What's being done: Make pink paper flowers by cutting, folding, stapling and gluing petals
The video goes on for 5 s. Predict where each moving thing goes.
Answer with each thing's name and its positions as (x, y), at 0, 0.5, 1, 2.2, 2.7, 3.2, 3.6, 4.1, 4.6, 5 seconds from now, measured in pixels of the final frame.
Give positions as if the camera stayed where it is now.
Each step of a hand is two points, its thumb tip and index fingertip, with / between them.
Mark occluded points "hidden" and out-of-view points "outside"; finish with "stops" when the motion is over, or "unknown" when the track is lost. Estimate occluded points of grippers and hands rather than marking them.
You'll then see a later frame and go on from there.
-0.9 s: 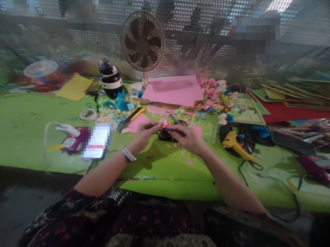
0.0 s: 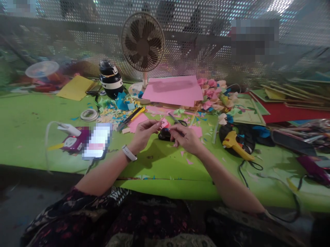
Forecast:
thin pink paper strip: (164, 126) (162, 125) (163, 124) (163, 125) (162, 124) (162, 123) (162, 124) (162, 123) (159, 121) (152, 117)
left hand: (162, 124)/(160, 125) (162, 123)/(159, 125) (161, 123)/(158, 126) (162, 123)/(158, 127) (161, 123)/(158, 126) (161, 123)/(159, 123) (161, 123)/(159, 124) (161, 123)/(158, 124) (158, 120)/(155, 124) (151, 113)/(150, 118)

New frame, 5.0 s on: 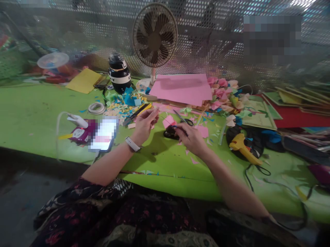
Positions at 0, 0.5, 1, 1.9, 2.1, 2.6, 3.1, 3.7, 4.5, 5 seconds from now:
thin pink paper strip: (160, 113) (172, 129) (173, 127) (177, 123) (173, 122) (174, 125) (175, 126) (175, 127) (173, 124) (171, 122)
blue quilling tool: (179, 128) (187, 124) (183, 131) (187, 124) (183, 126) (185, 130) (187, 131) (186, 131) (182, 130) (182, 129)
left hand: (160, 110)/(158, 114) (171, 124)/(169, 129) (171, 124)/(173, 127) (174, 127)/(174, 127) (173, 123)/(173, 124) (173, 126)/(174, 124) (174, 127)/(173, 126) (174, 127)/(173, 127) (173, 125)/(170, 127) (172, 122)/(169, 124)
right hand: (175, 129)/(174, 130) (186, 125)/(185, 127) (175, 133)/(175, 135) (182, 123)/(180, 124) (184, 122)/(178, 131) (179, 127)/(179, 134) (179, 129)/(177, 135) (177, 129)/(177, 136) (175, 131)/(173, 129) (177, 129)/(171, 125)

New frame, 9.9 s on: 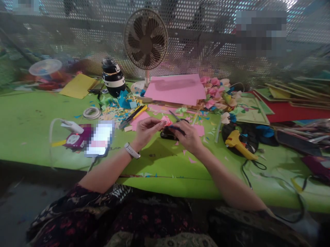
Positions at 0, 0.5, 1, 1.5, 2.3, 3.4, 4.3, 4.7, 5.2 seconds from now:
thin pink paper strip: (167, 124) (167, 124) (166, 123) (167, 122) (160, 116) (174, 128) (173, 128) (173, 129) (171, 127)
blue quilling tool: (177, 129) (177, 128) (177, 127) (178, 126) (178, 122) (184, 122) (182, 123) (184, 123) (182, 126)
left hand: (166, 124)/(162, 124) (165, 123)/(164, 122) (165, 123)/(163, 122) (166, 124)/(165, 121) (158, 115)/(157, 115) (171, 130)/(170, 129) (172, 132)/(169, 131) (173, 133)/(170, 132) (171, 131)/(170, 129)
right hand: (171, 129)/(168, 128) (170, 130)/(167, 128) (173, 127)/(168, 125) (174, 127)/(168, 124) (177, 124)/(174, 125) (178, 123)/(179, 129) (176, 125)/(176, 128) (175, 126)/(176, 125) (173, 128)/(173, 126)

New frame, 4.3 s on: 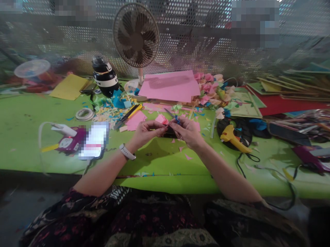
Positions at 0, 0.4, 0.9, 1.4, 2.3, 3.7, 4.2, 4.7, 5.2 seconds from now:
thin pink paper strip: (168, 126) (168, 127) (166, 125) (167, 126) (165, 128) (159, 123) (154, 119) (153, 118) (155, 122)
blue quilling tool: (176, 121) (178, 120) (177, 124) (177, 124) (174, 127) (181, 118) (173, 114) (166, 111) (167, 112)
left hand: (167, 130)/(164, 129) (167, 132)/(165, 130) (166, 129)/(165, 127) (166, 130)/(166, 127) (164, 127)/(162, 129) (160, 123)/(157, 122) (156, 117)/(153, 118) (155, 116)/(152, 118) (158, 121)/(154, 122)
right hand: (170, 123)/(171, 125) (169, 123)/(171, 123) (168, 126)/(168, 124) (167, 126)/(169, 127) (165, 130)/(166, 131) (179, 114)/(177, 116) (176, 116)/(174, 115) (172, 114)/(169, 115) (173, 121)/(170, 123)

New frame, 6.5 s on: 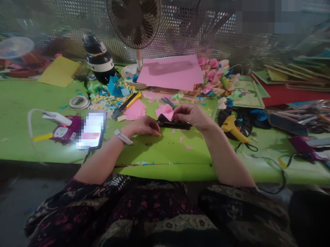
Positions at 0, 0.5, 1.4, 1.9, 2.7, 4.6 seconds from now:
folded pink paper flower: (167, 112) (167, 112) (168, 121) (164, 110) (163, 105) (157, 104)
left hand: (160, 135)/(160, 134) (158, 133)/(160, 130) (165, 121)/(166, 117) (163, 115)/(161, 115) (159, 113)/(160, 111) (155, 106)/(151, 106)
right hand: (171, 117)/(173, 116) (172, 117)/(173, 116) (172, 123)/(172, 121) (173, 108)/(173, 105) (173, 109)/(168, 110) unknown

